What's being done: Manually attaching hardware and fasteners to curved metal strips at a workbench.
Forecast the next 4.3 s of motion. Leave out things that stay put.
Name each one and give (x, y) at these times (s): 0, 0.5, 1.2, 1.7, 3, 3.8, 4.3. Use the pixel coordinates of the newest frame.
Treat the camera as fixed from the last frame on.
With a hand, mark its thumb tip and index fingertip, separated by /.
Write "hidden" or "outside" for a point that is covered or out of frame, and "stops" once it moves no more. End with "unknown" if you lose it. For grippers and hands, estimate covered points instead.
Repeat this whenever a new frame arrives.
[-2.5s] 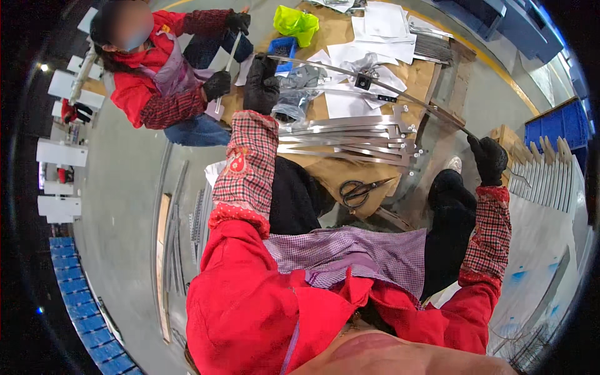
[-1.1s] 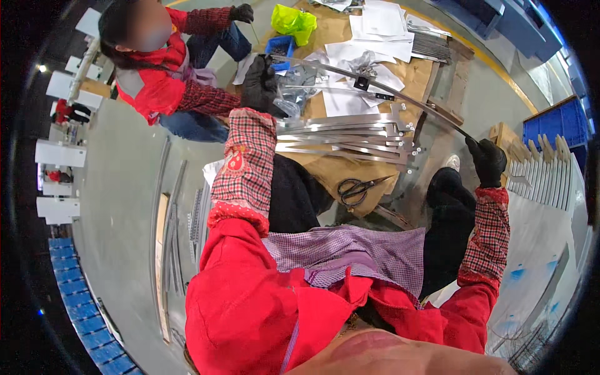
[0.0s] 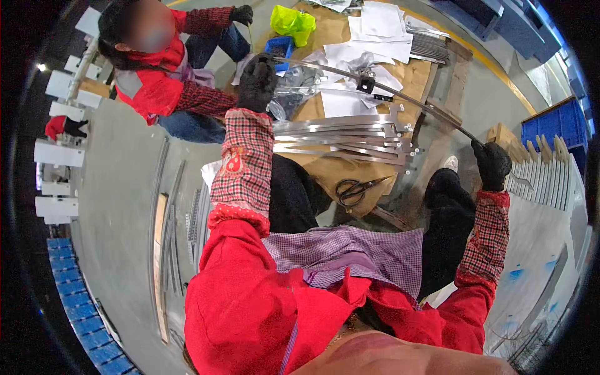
curved metal strip with black brackets: (382, 86) (382, 94) (386, 104) (399, 87) (392, 88) (391, 93) (388, 96)
left hand: (257, 64)/(263, 61) (322, 83)/(322, 76) (361, 106)/(363, 98) (335, 86)/(336, 68) (270, 60)/(278, 54) (275, 67)/(278, 63) (276, 79)/(278, 63)
right hand: (475, 141)/(486, 156) (465, 142)/(475, 155) (452, 139)/(464, 149) (466, 137)/(479, 151) (469, 142)/(481, 155) stops

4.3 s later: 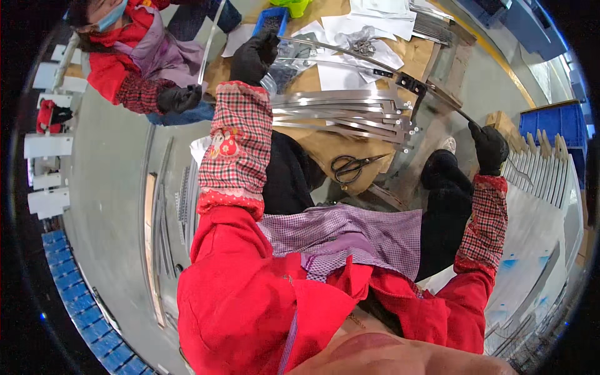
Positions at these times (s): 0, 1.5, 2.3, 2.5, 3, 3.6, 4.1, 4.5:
curved metal strip with black brackets: (392, 70) (380, 79) (395, 82) (392, 81) (399, 91) (383, 110) (371, 68) (371, 61)
left hand: (271, 48)/(274, 31) (359, 76)/(363, 76) (373, 66)/(388, 77) (376, 65)/(392, 81) (368, 71)/(366, 58) (356, 102)/(357, 100) (330, 67)/(330, 67) (328, 57)/(325, 56)
right hand: (471, 125)/(483, 140) (452, 119)/(466, 134) (440, 112)/(453, 123) (438, 109)/(450, 120) (440, 114)/(450, 117) (378, 112)/(382, 99) (385, 80)/(388, 77) (382, 68)/(383, 65)

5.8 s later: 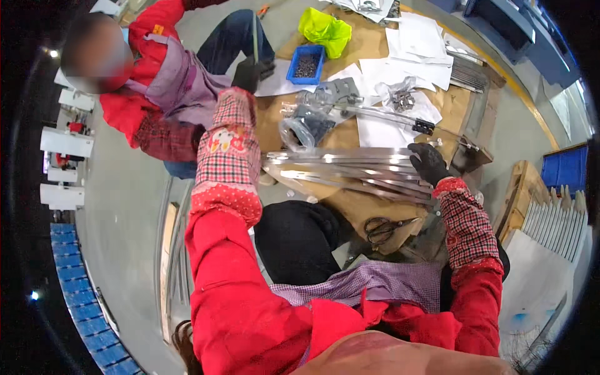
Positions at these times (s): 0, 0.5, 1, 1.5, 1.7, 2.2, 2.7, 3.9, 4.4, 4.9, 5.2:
long curved metal strip: (255, 33) (255, 33) (255, 33) (255, 33) (255, 33) (255, 33) (238, 43) (277, 83) (284, 81) (286, 66) (287, 59)
small black slider clip: hidden hidden hidden hidden hidden hidden hidden (283, 93) (286, 92) (294, 86) (304, 88)
left hand: (261, 62)/(264, 59) (257, 77)/(260, 66) (393, 215)/(409, 200) (389, 212)/(398, 201) (389, 213)/(398, 202) (231, 85)/(226, 80) (239, 95)/(243, 91) (254, 118)/(261, 85) (265, 104)/(270, 83) (271, 78)/(279, 78) (278, 77)/(288, 76)
right hand: (414, 159)/(411, 148) (410, 183)/(408, 174) (409, 200)/(407, 193) (403, 204)/(401, 196) (402, 202)/(399, 195) (394, 187)/(395, 178) (267, 95)/(260, 88) (300, 95)/(290, 87) (294, 102)/(290, 87) (302, 91)/(295, 81) (306, 98)/(303, 87)

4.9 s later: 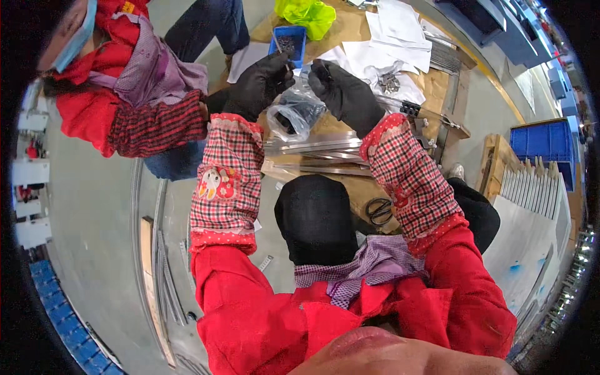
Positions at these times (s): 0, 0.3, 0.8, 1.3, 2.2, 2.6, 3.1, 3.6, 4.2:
long curved metal strip: (279, 47) (283, 39) (282, 30) (283, 25) (282, 31) (280, 32) (276, 30) (275, 33) (286, 37)
left hand: (281, 59)/(289, 58) (290, 57)/(299, 56) (300, 62)/(307, 60) (300, 55)/(306, 52) (297, 55)/(305, 55) (300, 60)/(308, 56) (297, 56)/(306, 54) (301, 58)/(309, 53) (316, 72)/(319, 59)
right hand: (327, 75)/(316, 63) (319, 82)/(313, 69) (316, 75)/(302, 65) (323, 86)/(322, 64) (321, 83)/(323, 63) (315, 89)/(313, 67) (312, 91)/(311, 72) (314, 85)/(312, 71) (327, 90)/(324, 75)

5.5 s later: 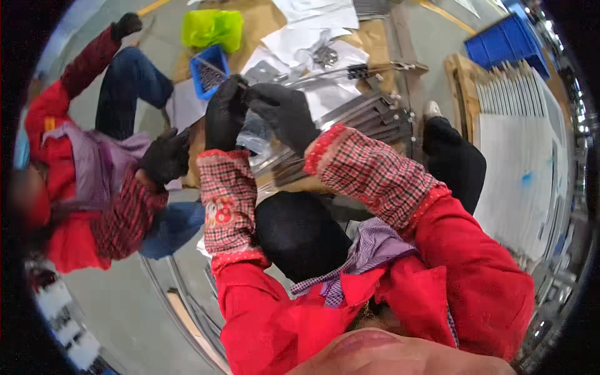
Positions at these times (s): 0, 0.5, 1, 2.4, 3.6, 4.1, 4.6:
long curved metal strip: (212, 67) (202, 63) (204, 34) (346, 64) (290, 67) (293, 73) (276, 99)
small black slider clip: (246, 94) (225, 78) (259, 66) (362, 72) (270, 81) (301, 70) (268, 103)
metal strip with flat black plate: (328, 82) (328, 82) (328, 82) hidden (317, 84) (402, 89) (405, 83)
left hand: (231, 86)/(239, 80) (223, 84)/(226, 73) (254, 69)/(259, 63) (368, 85)/(362, 66) (262, 87)/(255, 89) (283, 77)/(283, 73) (261, 102)/(260, 102)
right hand: (253, 108)/(250, 95) (234, 90)/(229, 81) (258, 80)/(255, 63) (416, 95)/(422, 98) (332, 85)/(335, 84) (435, 87)/(428, 82) (466, 98)/(460, 93)

